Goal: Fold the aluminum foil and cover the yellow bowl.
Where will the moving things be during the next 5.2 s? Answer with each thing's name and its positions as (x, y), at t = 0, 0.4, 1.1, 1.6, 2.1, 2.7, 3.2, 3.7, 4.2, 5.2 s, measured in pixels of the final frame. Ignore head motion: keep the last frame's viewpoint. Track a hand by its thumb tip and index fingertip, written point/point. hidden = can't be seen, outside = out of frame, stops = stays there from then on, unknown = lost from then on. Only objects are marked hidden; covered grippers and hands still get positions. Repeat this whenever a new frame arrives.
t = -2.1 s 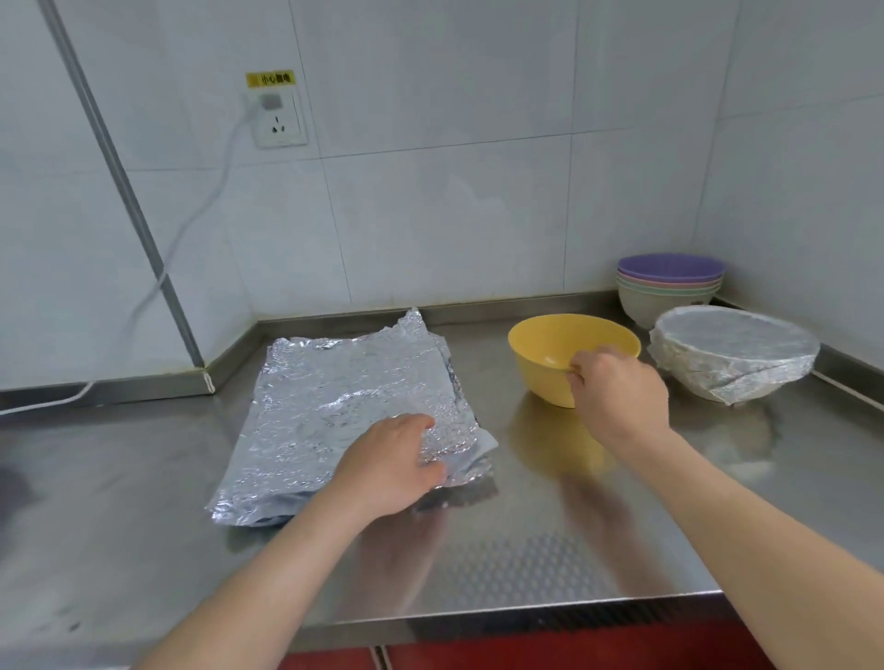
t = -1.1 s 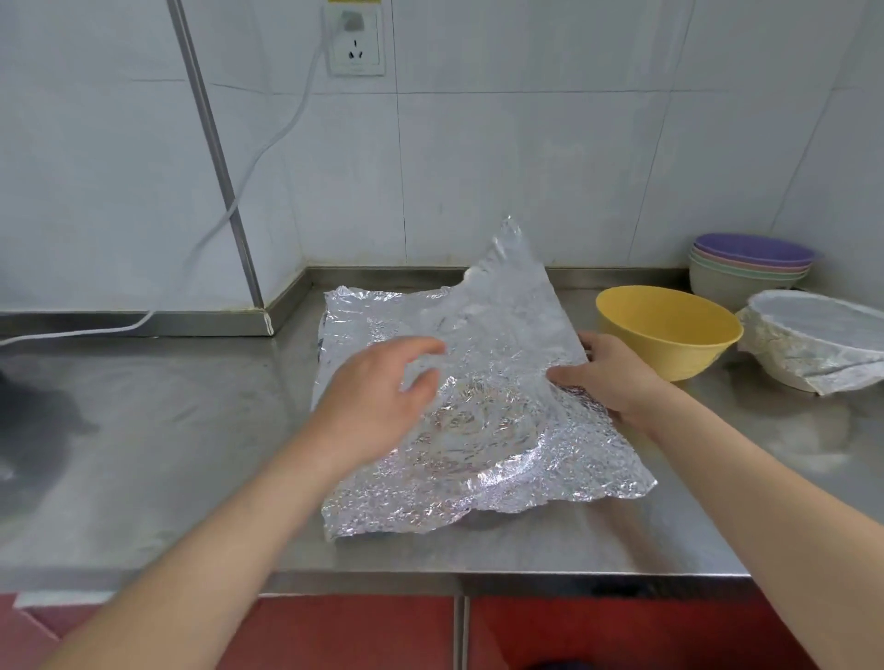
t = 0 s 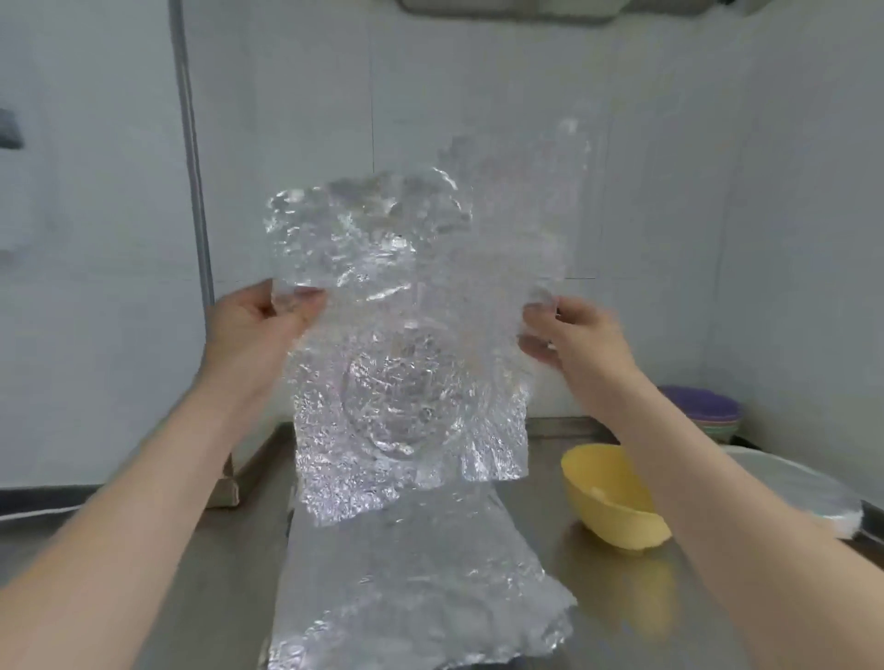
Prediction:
crinkled aluminum foil sheet: (421, 325) (433, 504) (415, 574) (423, 531) (417, 533) (412, 534) (408, 536) (417, 534) (407, 530) (399, 535)
left hand: (325, 293)/(322, 293) (317, 545)/(317, 528) (264, 642)/(328, 620) (327, 566)/(298, 590) (325, 565)/(286, 582) (322, 556)/(283, 589) (310, 551)/(292, 530) (397, 563)/(395, 524) (391, 564)/(394, 525) (462, 568)/(449, 521)
right hand: (524, 314)/(529, 317) (543, 502)/(519, 490) (563, 646)/(519, 627) (509, 561)/(540, 586) (505, 538)/(530, 559) (501, 529)/(522, 557) (492, 531)/(518, 547) (495, 536)/(522, 545) (397, 563)/(414, 522) (459, 560)/(479, 517)

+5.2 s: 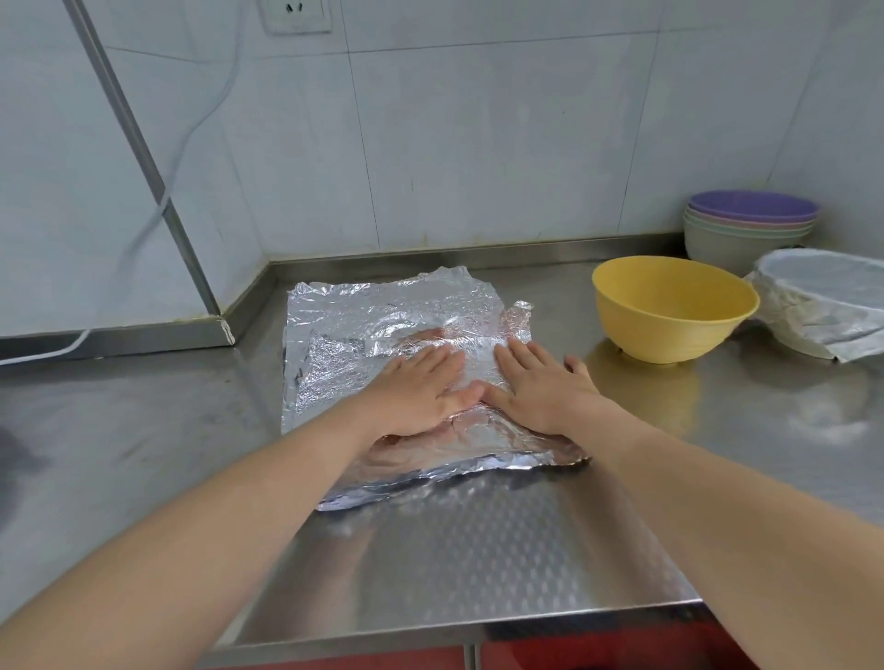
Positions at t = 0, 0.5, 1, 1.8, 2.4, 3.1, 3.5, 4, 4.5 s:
crinkled aluminum foil sheet: (407, 362) (413, 349) (406, 349) (359, 67) (656, 332) (744, 480) (749, 486) (720, 464) (717, 384)
yellow plastic bowl: (673, 308) (673, 308) (673, 308) (660, 308) (772, 314) hidden hidden hidden hidden
left hand: (478, 389)/(462, 347) (462, 393)/(451, 352) (466, 411)/(461, 354) (348, 136)/(344, 150) (517, 298)/(540, 269) (683, 244)/(625, 237) (634, 286)/(607, 306) (594, 299)/(585, 303) (557, 287)/(561, 291)
right hand: (474, 382)/(495, 342) (465, 342)/(476, 315) (456, 349)/(474, 320) (657, 335)/(637, 337) (852, 295)/(762, 333) (836, 333)/(836, 341) (816, 328)/(834, 333) outside outside/(818, 423)

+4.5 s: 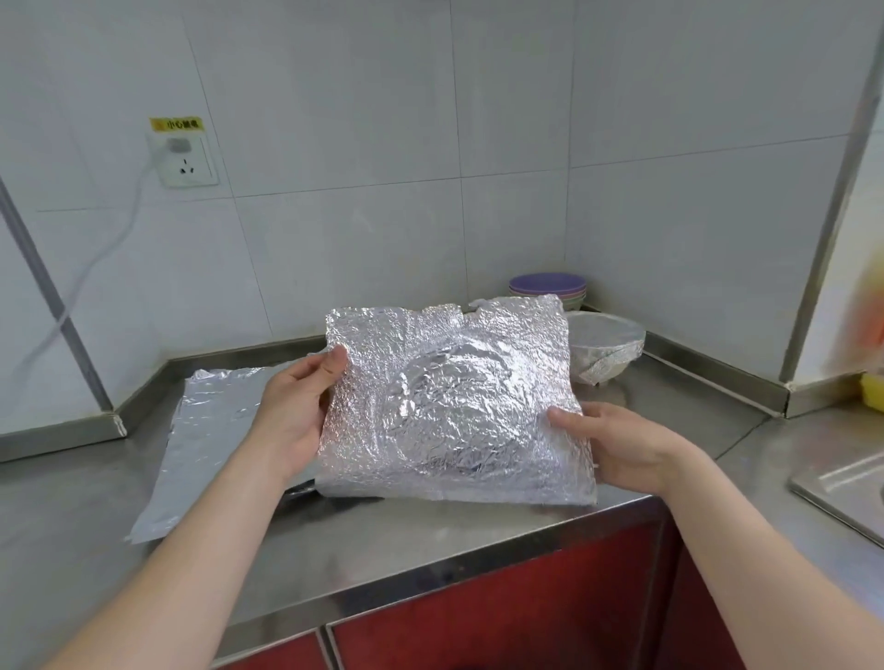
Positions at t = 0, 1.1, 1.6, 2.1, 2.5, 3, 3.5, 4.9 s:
crinkled aluminum foil sheet: (453, 403) (542, 291) (526, 288) (493, 372) (488, 375) (492, 375) (492, 384) (481, 394)
yellow plastic bowl: (472, 345) (472, 345) (490, 400) (494, 468) stops
left hand: (347, 355)/(349, 357) (441, 359)/(445, 329) (479, 433)/(486, 424) (428, 435)/(446, 414) (456, 423)/(475, 412) (451, 410)/(469, 415) (450, 428)/(463, 430) (447, 443)/(460, 437)
right hand: (542, 418)/(531, 422) (581, 279)/(594, 302) (562, 282)/(549, 302) (514, 415)/(492, 395) (519, 410)/(505, 403) (541, 398)/(525, 408) (534, 408)/(516, 418) (543, 441)/(525, 432)

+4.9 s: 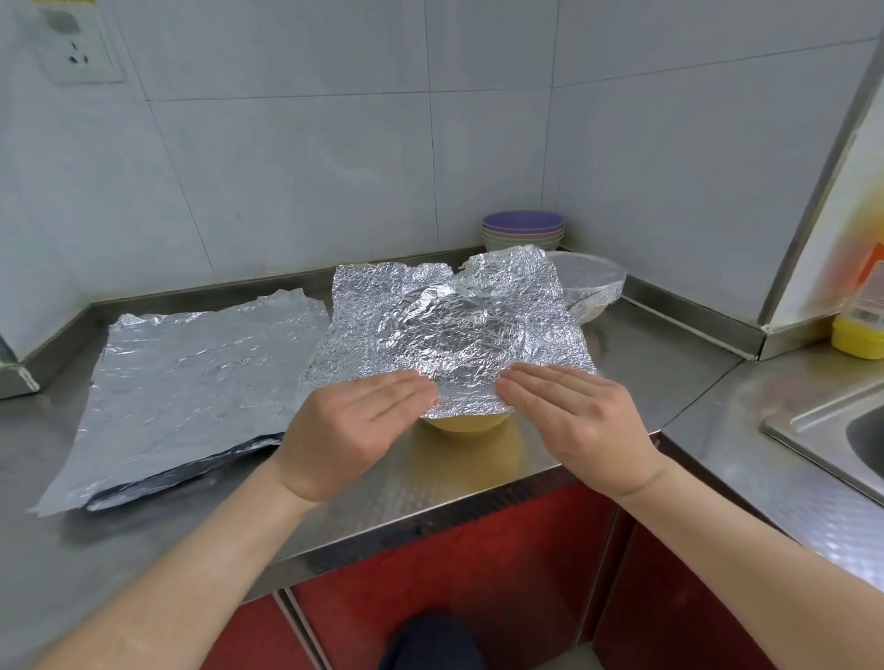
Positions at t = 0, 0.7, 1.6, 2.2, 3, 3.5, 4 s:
left hand: (414, 394)/(429, 386) (464, 399)/(467, 385) (467, 395)/(469, 381) (462, 388)/(464, 379) (417, 401)/(459, 371) (454, 385)/(463, 372) (459, 393)/(466, 371)
right hand: (521, 389)/(501, 379) (523, 384)/(513, 384) (483, 388)/(479, 381) (544, 345)/(560, 343) (553, 382)/(570, 307) (546, 371)/(539, 341) (539, 375)/(535, 338)

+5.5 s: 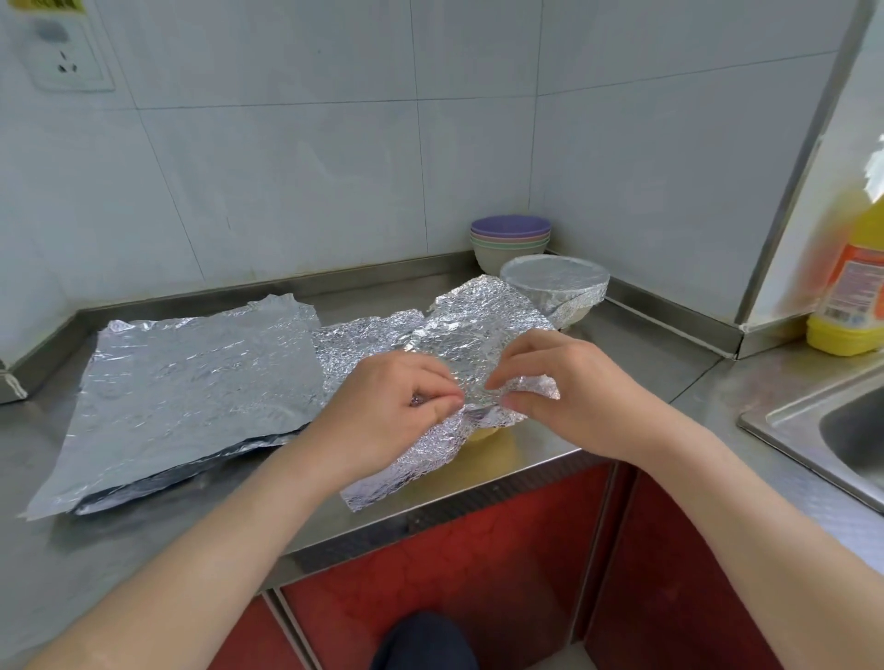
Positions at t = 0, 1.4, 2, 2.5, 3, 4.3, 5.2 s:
left hand: (463, 395)/(473, 392) (472, 408)/(473, 382) (387, 358)/(371, 328) (364, 375)/(368, 357) (480, 421)/(485, 404) (500, 395)/(505, 379) (493, 411)/(474, 415)
right hand: (497, 399)/(482, 385) (488, 412)/(489, 403) (508, 409)/(503, 399) (513, 409)/(508, 399) (518, 412)/(514, 400) (514, 406)/(509, 394) (493, 412)/(493, 408)

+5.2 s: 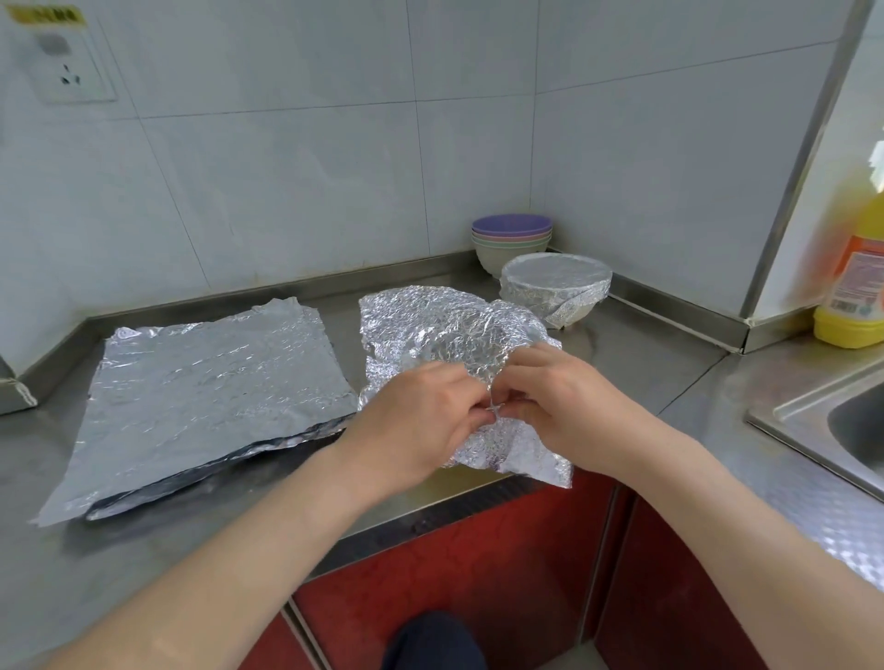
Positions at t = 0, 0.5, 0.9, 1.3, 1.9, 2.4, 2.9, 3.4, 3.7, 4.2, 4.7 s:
crinkled aluminum foil sheet: (459, 356) (462, 369) (454, 362) (452, 376) (449, 378) (445, 377) (449, 370) (447, 373) (446, 370) (464, 374) (449, 375)
left hand: (498, 410)/(478, 415) (476, 415)/(477, 406) (479, 416)/(467, 411) (409, 364)/(376, 343) (411, 407)/(418, 373) (419, 411)/(410, 375) (457, 413)/(469, 401) (459, 414)/(454, 419) (454, 419)/(458, 405) (455, 373)/(458, 372) (426, 400)/(430, 402)
right hand: (498, 411)/(497, 408) (479, 416)/(475, 409) (493, 414)/(487, 406) (483, 403)/(478, 400) (470, 408)/(469, 403) (470, 407)/(469, 398) (475, 411)/(454, 396) (486, 409)/(470, 399) (464, 420)/(457, 410) (493, 409)/(479, 390) (468, 414)/(453, 403)

